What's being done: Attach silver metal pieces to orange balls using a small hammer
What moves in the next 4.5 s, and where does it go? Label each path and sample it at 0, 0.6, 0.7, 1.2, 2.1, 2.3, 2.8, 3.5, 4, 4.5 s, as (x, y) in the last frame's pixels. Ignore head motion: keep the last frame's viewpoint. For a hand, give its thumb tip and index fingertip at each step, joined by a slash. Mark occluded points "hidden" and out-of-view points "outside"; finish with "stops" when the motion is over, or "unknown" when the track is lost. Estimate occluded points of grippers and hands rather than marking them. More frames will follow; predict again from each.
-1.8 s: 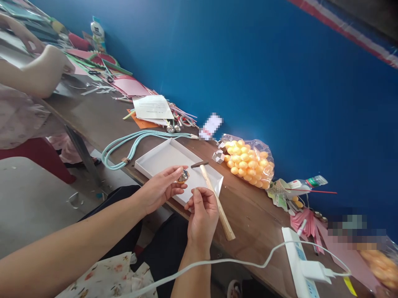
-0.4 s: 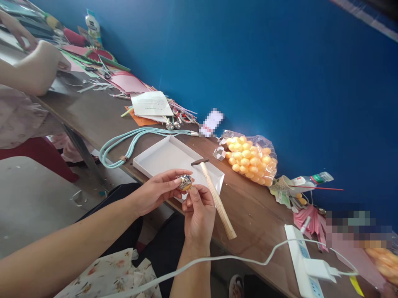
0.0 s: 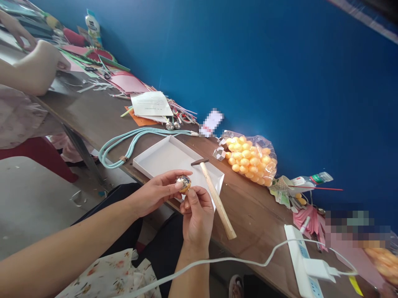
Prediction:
right hand: (192, 190)/(191, 191) (192, 191)/(191, 192) (191, 191)/(191, 193) (190, 192)/(190, 193) (189, 194)/(190, 196) (189, 194)/(190, 196) (190, 194)/(190, 196) (189, 191)/(192, 193) (193, 186)/(192, 186) (188, 186)/(189, 182)

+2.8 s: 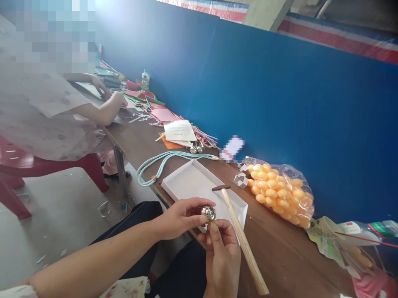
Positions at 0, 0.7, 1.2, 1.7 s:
right hand: (214, 223)/(213, 225) (213, 220)/(215, 222) (217, 216)/(215, 215) (212, 214)/(212, 210)

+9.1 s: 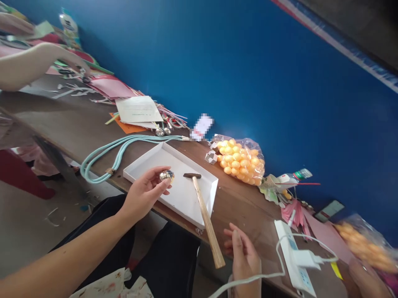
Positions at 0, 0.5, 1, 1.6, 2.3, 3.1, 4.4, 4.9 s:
orange ball covered with silver metal pieces: (167, 176) (167, 181) (165, 181) (166, 188) (179, 179) (177, 186) (176, 186) (172, 187)
shallow white tray: (175, 183) (175, 183) (175, 183) (175, 183) (187, 178) stops
left hand: (170, 180)/(171, 168) (169, 188)/(171, 172) (169, 187)/(170, 173) (168, 194)/(170, 179) (182, 183)/(182, 173) (178, 192)/(180, 179) (178, 191)/(181, 179) (171, 185)/(174, 178)
right hand: (235, 231)/(231, 226) (254, 227)/(253, 224) (244, 215)/(242, 214) (229, 219)/(228, 220) (225, 218)/(225, 218) (227, 218)/(227, 218) (236, 228)/(236, 229) (237, 236)/(236, 234)

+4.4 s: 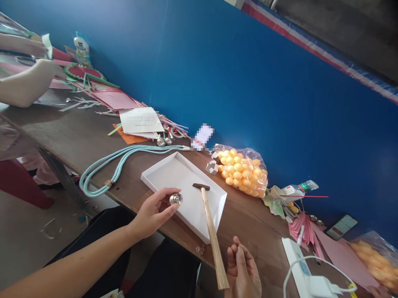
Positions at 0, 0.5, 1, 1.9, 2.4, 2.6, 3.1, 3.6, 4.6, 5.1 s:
orange ball covered with silver metal pieces: (175, 199) (170, 201) (172, 207) (175, 221) (176, 224) (176, 225) (176, 226) stops
tiny silver metal piece: (240, 246) (239, 254) (216, 277) (180, 231) hidden hidden hidden hidden hidden hidden
left hand: (177, 206)/(180, 192) (170, 199)/(174, 190) (171, 204)/(177, 199) (173, 222)/(182, 210) (174, 227)/(183, 211) (175, 228)/(184, 212) (175, 230)/(184, 212) (174, 231)/(183, 213) (170, 235)/(181, 216) (173, 236)/(183, 219)
right hand: (239, 248)/(239, 248) (241, 258)/(239, 255) (223, 278)/(222, 274) (183, 233)/(182, 234) (185, 233)/(184, 233) (185, 234)/(184, 234) (184, 234)/(184, 235) (184, 234)/(184, 237) (180, 236)/(182, 240) (181, 237)/(182, 244)

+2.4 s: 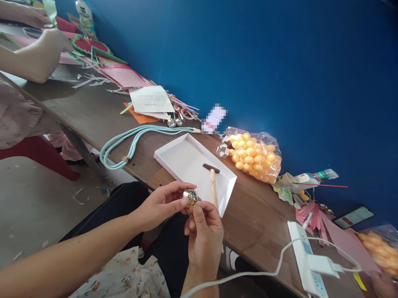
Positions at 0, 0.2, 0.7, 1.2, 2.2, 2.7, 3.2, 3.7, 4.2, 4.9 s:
orange ball covered with silver metal pieces: (190, 198) (190, 198) (190, 199) (189, 200) (187, 200) (189, 201) (190, 204) (189, 202) (180, 183) (183, 178)
left hand: (188, 200)/(196, 188) (189, 201)/(196, 188) (189, 202)/(196, 189) (189, 204)/(197, 189) (185, 206)/(195, 191) (188, 207)/(197, 194) (189, 214)/(199, 196) (190, 207)/(197, 191) (182, 185)/(184, 175) (184, 177)/(187, 169)
right hand: (198, 206)/(197, 207) (198, 207)/(196, 207) (197, 207)/(197, 208) (198, 207)/(197, 210) (193, 208)/(195, 211) (194, 209)/(194, 215) (198, 209)/(196, 217) (202, 211)/(198, 217) (233, 223)/(235, 217) (214, 218)/(219, 208)

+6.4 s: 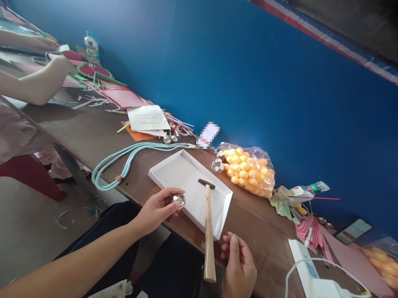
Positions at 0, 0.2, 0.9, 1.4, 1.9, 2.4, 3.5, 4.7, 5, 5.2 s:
orange ball covered with silver metal pieces: (179, 200) (180, 202) (180, 204) (181, 206) (182, 209) (181, 211) (180, 201) stops
left hand: (181, 202)/(184, 194) (183, 203)/(185, 195) (183, 208)/(187, 198) (182, 210)/(187, 199) (182, 214)/(187, 203) (182, 215)/(188, 204) (182, 206)/(185, 195) stops

